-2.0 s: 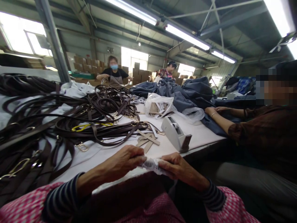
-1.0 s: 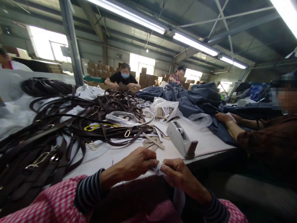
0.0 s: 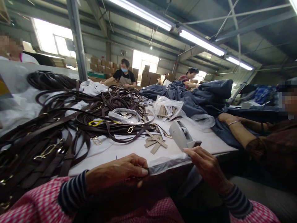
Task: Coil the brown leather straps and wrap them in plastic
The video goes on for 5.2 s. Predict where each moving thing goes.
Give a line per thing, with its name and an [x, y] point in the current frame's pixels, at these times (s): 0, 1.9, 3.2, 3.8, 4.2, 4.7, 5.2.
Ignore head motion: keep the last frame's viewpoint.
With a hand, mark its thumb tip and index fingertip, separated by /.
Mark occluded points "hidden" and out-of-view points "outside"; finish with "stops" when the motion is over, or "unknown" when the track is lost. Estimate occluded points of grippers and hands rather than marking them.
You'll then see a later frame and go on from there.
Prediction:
brown leather strap in plastic sleeve: [162, 165] [159, 156] [165, 165] [153, 161] [157, 151] [165, 162] [158, 156]
left hand: [151, 175]/[144, 181] [162, 170]/[167, 159] [151, 171]/[150, 175] [162, 158]/[157, 172] [161, 142]/[164, 147] [155, 169]/[166, 162] [166, 149]/[162, 161]
right hand: [192, 156]/[182, 151] [168, 172]/[165, 185] [185, 166]/[182, 161] [161, 158]/[154, 154] [156, 157]/[149, 162] [169, 187]/[169, 185] [164, 151]/[162, 140]

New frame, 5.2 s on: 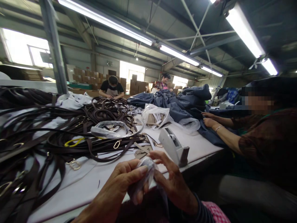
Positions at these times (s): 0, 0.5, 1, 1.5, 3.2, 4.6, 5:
brown leather strap in plastic sleeve: [144, 173] [150, 162] [144, 181] [142, 158] [112, 172] [112, 169] [105, 159]
left hand: [150, 165]/[149, 179] [152, 161]/[154, 163] [147, 164]/[148, 184] [145, 169]/[147, 166] [111, 173]/[110, 178] [114, 177]/[113, 179] [109, 150]/[106, 162]
right hand: [151, 166]/[149, 154] [155, 201]/[150, 209] [155, 167]/[150, 160] [152, 191]/[149, 183] [124, 168]/[120, 171] [126, 174]/[119, 166] [145, 149]/[146, 149]

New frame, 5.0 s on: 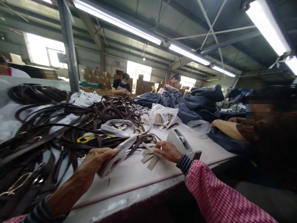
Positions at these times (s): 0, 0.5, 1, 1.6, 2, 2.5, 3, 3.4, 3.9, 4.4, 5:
brown leather strap in plastic sleeve: [116, 157] [123, 157] [122, 154] [121, 158] [119, 156] [126, 152] [127, 166] [125, 168] [123, 167] [123, 170] [117, 166]
small paper band strip: [148, 147] [151, 150] [151, 150] [132, 159] [129, 159] [132, 158] [131, 169] [130, 167] [126, 164] [126, 172] [124, 166]
left hand: [120, 149]/[116, 161] [123, 152]/[125, 158] [118, 149]/[123, 146] [120, 150]/[123, 153] [120, 148]/[122, 153] [128, 159]/[127, 163] [129, 175]/[131, 174] [126, 179]/[130, 164] [129, 175]/[127, 164] [126, 179]/[129, 173] [122, 167]/[120, 169]
right hand: [154, 150]/[155, 150] [156, 151]/[155, 154] [151, 151]/[151, 153] [137, 162]/[137, 165] [133, 162]/[133, 168] [135, 164]/[133, 165] [133, 172]/[132, 177] [131, 174]/[130, 165] [129, 173]/[131, 172] [130, 169]/[129, 175] [130, 169]/[124, 169]

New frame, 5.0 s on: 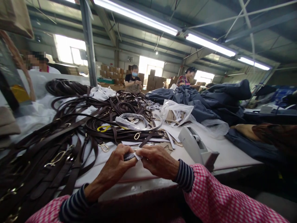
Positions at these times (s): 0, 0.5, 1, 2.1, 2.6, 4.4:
brown leather strap in plastic sleeve: [131, 155] [136, 152] [136, 156] [140, 158] [142, 162] hidden
brown leather strap in plastic sleeve: [131, 121] [131, 121] [131, 121] [131, 121] [131, 121] [120, 116]
small paper band strip: [138, 157] [134, 153] [138, 156] [143, 158] [145, 160] hidden
piece of clear tape: hidden hidden hidden [200, 168] [148, 162] hidden
left hand: [136, 157]/[134, 159] [136, 153]/[133, 156] [138, 157]/[135, 155] [143, 160]/[141, 162] [145, 165]/[144, 165] [101, 161]/[102, 168]
right hand: [143, 160]/[138, 159] [144, 166]/[136, 148] [213, 147]/[215, 153] [198, 169]/[203, 179] [149, 162]/[152, 173] [95, 131]/[95, 122]

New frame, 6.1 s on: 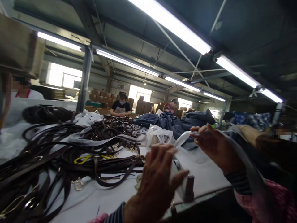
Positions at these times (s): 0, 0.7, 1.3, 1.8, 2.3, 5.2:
brown leather strap in plastic sleeve: hidden [167, 201] [168, 212] [173, 217] [169, 212] [150, 208]
left hand: [198, 179]/[193, 162] [170, 192]/[158, 200] [169, 202]/[160, 208] [173, 193]/[167, 203] [162, 215]/outside [151, 207]/[154, 208]

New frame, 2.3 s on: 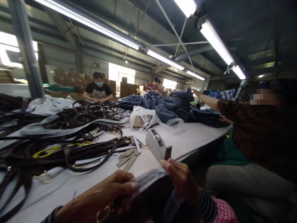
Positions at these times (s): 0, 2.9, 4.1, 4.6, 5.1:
brown leather strap in plastic sleeve: [148, 178] [127, 180] [130, 187] [119, 158] [111, 173]
left hand: [137, 184]/[136, 192] [127, 181]/[131, 180] [126, 195]/[121, 216] [120, 152]/[125, 157] [113, 190]/[119, 182]
right hand: [170, 167]/[161, 162] [127, 204]/[123, 209] [135, 164]/[136, 156] [115, 202]/[109, 209] [122, 195]/[122, 202]

